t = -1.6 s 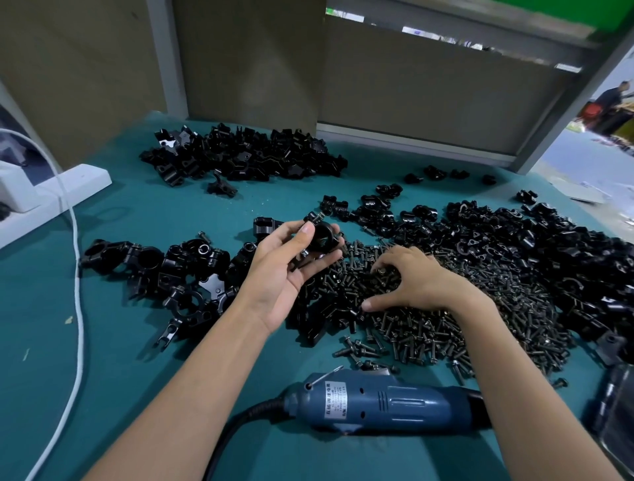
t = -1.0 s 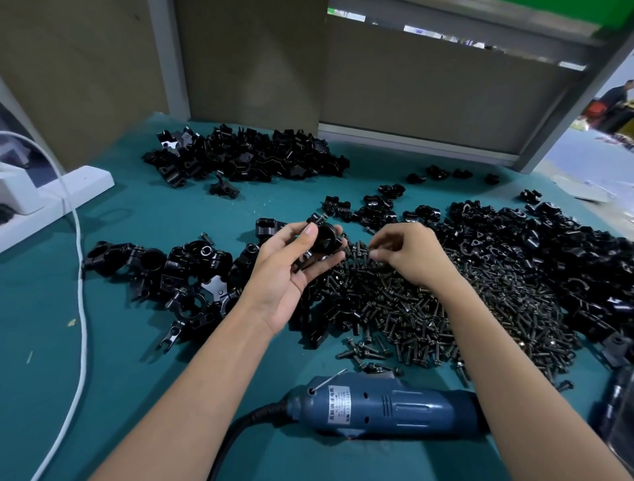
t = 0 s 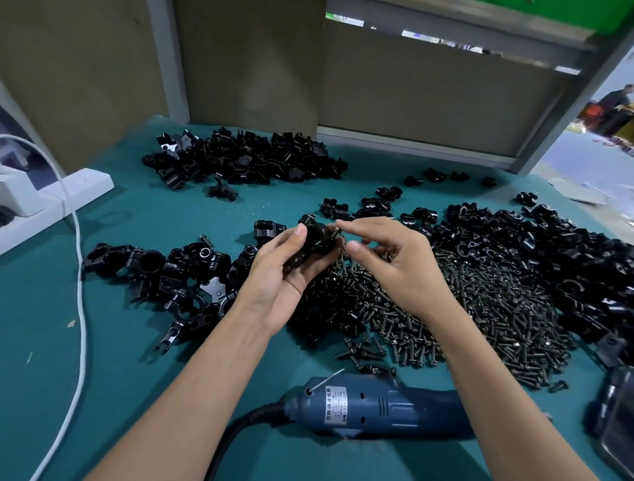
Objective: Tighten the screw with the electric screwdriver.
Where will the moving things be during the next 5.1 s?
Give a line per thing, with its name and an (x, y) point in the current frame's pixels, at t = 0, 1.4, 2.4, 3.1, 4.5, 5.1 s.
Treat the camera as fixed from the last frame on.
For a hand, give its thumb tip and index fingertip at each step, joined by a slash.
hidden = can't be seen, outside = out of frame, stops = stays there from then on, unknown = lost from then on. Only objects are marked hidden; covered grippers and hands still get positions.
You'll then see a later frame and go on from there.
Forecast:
blue electric screwdriver: (386, 408) (523, 181) (441, 182) (439, 186) (436, 181) (470, 149)
black plastic ring clamp: (314, 241) (309, 245) (293, 246) (293, 244) (292, 247) (299, 247)
left hand: (306, 228)/(322, 227) (335, 260)/(330, 228) (314, 268)/(317, 230) (315, 267)/(318, 230) (313, 268)/(315, 232) (323, 269)/(321, 232)
right hand: (347, 243)/(340, 215) (507, 172)/(519, 185) (427, 155)/(432, 167) (425, 161)/(432, 173) (420, 155)/(429, 170) (445, 137)/(447, 121)

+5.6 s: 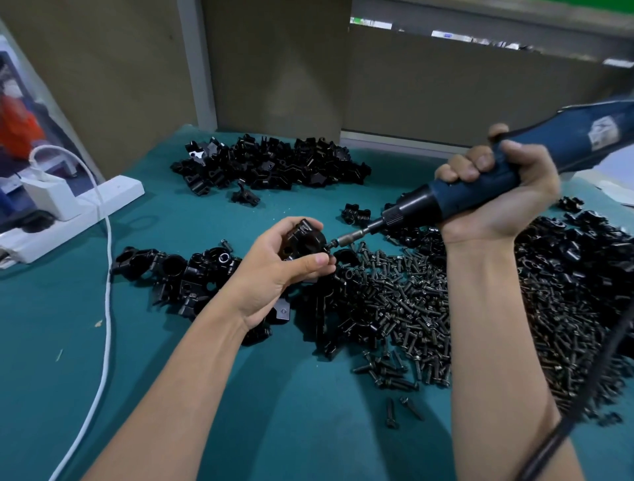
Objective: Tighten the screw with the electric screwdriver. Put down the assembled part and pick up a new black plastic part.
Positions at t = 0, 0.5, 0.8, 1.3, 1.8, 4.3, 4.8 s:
blue electric screwdriver: (510, 164) (496, 166) (496, 167) (488, 176) (480, 183) hidden hidden
black plastic clamp body: (245, 195) (245, 195) (245, 195) (245, 195) (245, 195) (240, 199) (272, 163)
left hand: (326, 263)/(323, 230) (331, 272)/(332, 242) (332, 272)/(333, 242) (331, 269)/(330, 238) (331, 265)/(327, 235) (239, 190)/(210, 184) (274, 155)/(270, 159)
right hand: (495, 148)/(491, 135) (477, 152)/(476, 146) (475, 157)/(474, 150) (471, 160)/(470, 157) (470, 164)/(468, 164) unknown

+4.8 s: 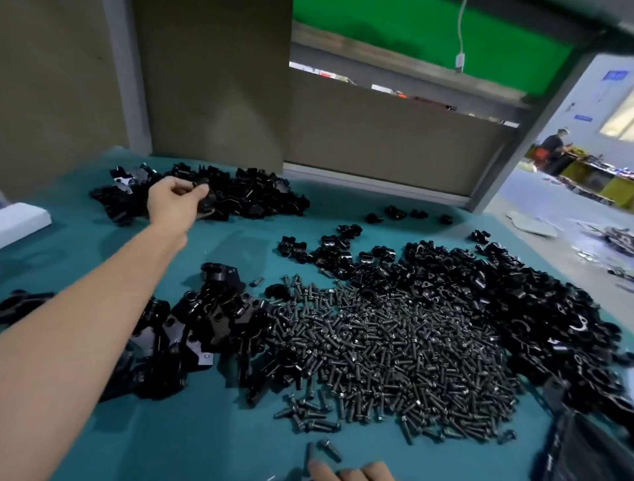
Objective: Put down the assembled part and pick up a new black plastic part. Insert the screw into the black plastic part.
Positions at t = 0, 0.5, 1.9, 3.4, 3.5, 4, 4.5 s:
black plastic clamp body: (198, 198) (225, 285) (244, 289) (270, 316) (270, 317) (278, 320) (271, 317)
black plastic clamp cap: hidden hidden (352, 270) (299, 295) (301, 294) (298, 297) (290, 291)
left hand: (203, 189)/(198, 193) (233, 278)/(227, 262) (266, 289)/(262, 273) (291, 319)/(292, 300) (292, 320)/(291, 303) (285, 308)/(287, 295) (281, 307)/(287, 289)

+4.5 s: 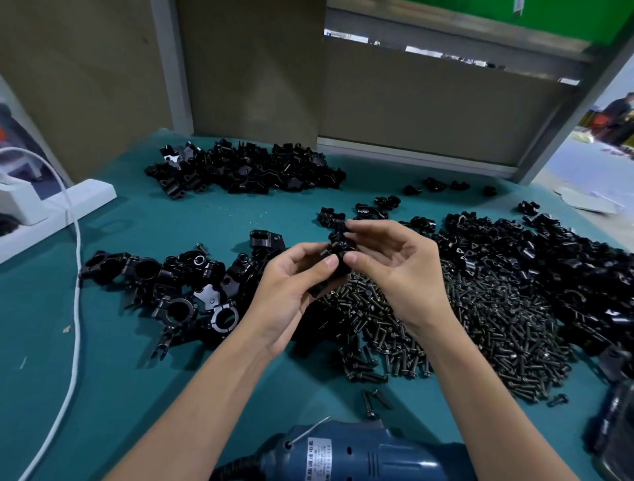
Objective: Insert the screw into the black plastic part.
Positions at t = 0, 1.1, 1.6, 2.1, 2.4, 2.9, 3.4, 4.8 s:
black plastic clamp body: (332, 263) (315, 262) (316, 263) (327, 269) (329, 266) (325, 262) (325, 261) (315, 262)
black plastic clamp cap: (342, 247) (324, 251) (325, 252) (336, 258) (337, 257) (334, 254) (334, 253) (320, 253)
dark metal screw: hidden hidden (453, 298) (366, 242) (332, 245) hidden hidden hidden
left hand: (334, 261)/(337, 248) (316, 249)/(320, 246) (318, 251)/(320, 247) (330, 258)/(329, 253) (332, 261)/(330, 255) (325, 253)/(325, 249) (324, 252)/(325, 245) (334, 270)/(337, 249)
right hand: (342, 259)/(350, 223) (468, 271)/(452, 270) (451, 307)/(453, 296) (375, 247)/(369, 239) (346, 243)/(338, 237) (419, 270)/(404, 244) (447, 294)/(461, 299) (368, 455)/(362, 411)

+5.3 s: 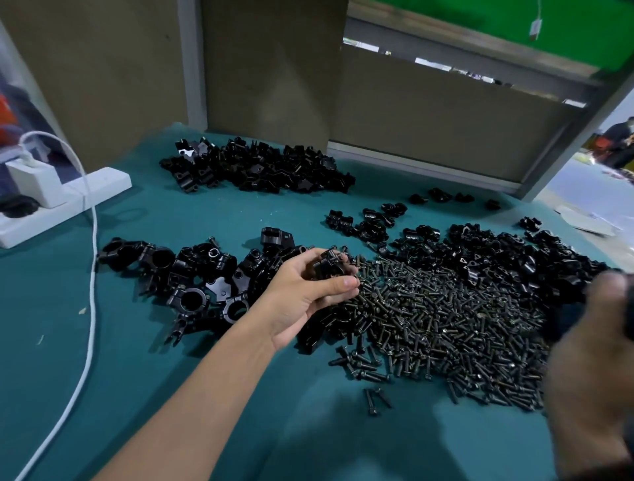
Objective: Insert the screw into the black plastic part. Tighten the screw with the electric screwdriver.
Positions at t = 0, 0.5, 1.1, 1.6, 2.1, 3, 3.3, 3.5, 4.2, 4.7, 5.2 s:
blue electric screwdriver: (455, 342) (524, 238) (500, 239) (498, 242) (496, 244) (487, 240) (486, 239) (487, 237) (522, 237) (514, 237) (511, 239)
black plastic clamp body: (328, 268) (327, 269) (327, 276) (327, 281) (328, 283) (327, 282) (326, 282) (327, 282) (319, 270) (324, 276) (324, 274)
black plastic clamp cap: (333, 261) (334, 262) (335, 273) (336, 278) (336, 280) (335, 279) (334, 279) (335, 279) (328, 265) (334, 273) (334, 272)
left hand: (356, 286)/(350, 262) (349, 285)/(349, 264) (348, 303)/(347, 278) (348, 308)/(344, 282) (348, 309)/(344, 282) (349, 309)/(340, 285) (348, 309)/(341, 285) (348, 308)/(343, 284) (338, 295)/(339, 265) (345, 302)/(350, 272) (348, 305)/(349, 271)

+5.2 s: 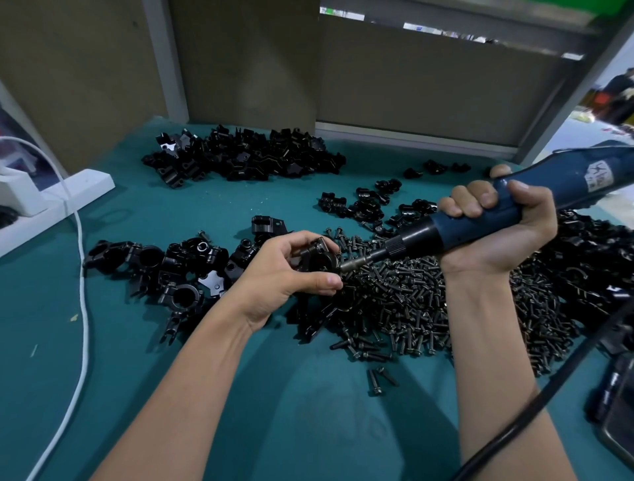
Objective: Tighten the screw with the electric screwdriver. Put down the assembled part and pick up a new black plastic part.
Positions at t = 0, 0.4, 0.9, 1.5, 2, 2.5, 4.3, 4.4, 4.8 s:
blue electric screwdriver: (507, 203) (508, 203) (507, 205) (508, 206) (526, 203) hidden hidden hidden (381, 410)
right hand: (503, 188)/(495, 177) (503, 188)/(494, 180) (502, 190)/(495, 181) (504, 190)/(494, 183) (524, 187)/(516, 171) unknown

